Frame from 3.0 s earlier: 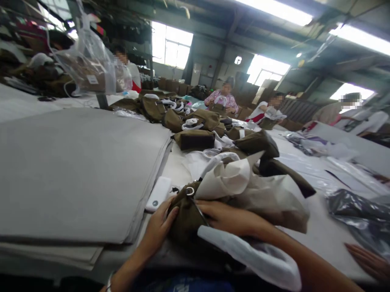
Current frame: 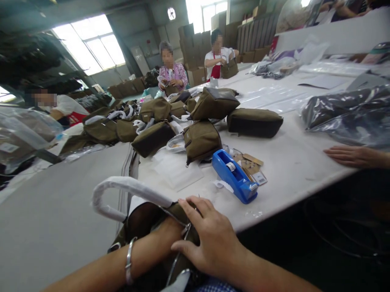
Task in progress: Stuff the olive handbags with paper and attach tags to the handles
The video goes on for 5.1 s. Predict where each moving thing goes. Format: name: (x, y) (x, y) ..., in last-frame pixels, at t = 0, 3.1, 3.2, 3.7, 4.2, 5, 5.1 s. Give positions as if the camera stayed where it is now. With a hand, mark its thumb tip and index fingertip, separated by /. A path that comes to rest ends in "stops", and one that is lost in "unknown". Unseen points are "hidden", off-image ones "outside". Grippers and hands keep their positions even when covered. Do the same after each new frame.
olive handbag with white-wrapped handles: (155, 243) (169, 231) (170, 228) (157, 236) (156, 232) (153, 228) (153, 228)
gray stuffing paper sheet: (64, 215) (64, 215) (64, 215) (64, 215) (64, 215) (48, 243) (47, 243)

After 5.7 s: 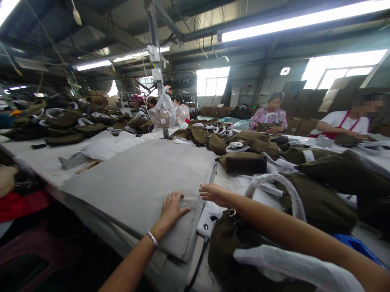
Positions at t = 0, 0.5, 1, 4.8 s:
gray stuffing paper sheet: (146, 182) (146, 175) (147, 179) (366, 254)
left hand: (188, 207)/(184, 199) (181, 192)/(179, 195) (179, 188)/(182, 192) (286, 220)/(291, 201)
right hand: (200, 185)/(198, 187) (199, 181)/(199, 185) (197, 175)/(196, 179) unknown

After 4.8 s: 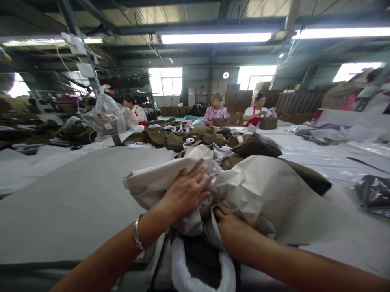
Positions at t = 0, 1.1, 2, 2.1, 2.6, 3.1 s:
olive handbag with white-wrapped handles: (201, 258) (193, 214) stops
gray stuffing paper sheet: (222, 195) (233, 212) (228, 220) (229, 221) (228, 222) (223, 225)
left hand: (209, 192)/(212, 177) (176, 212)/(168, 228) unknown

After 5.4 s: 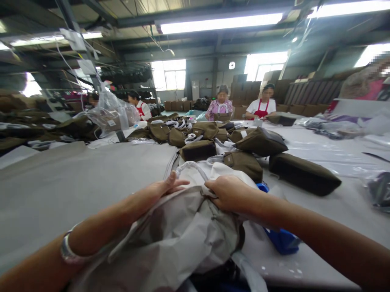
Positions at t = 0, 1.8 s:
gray stuffing paper sheet: (180, 231) (167, 214)
left hand: (185, 181)/(192, 185) (123, 235)/(154, 232)
right hand: (213, 197)/(210, 193) (201, 228)/(184, 202)

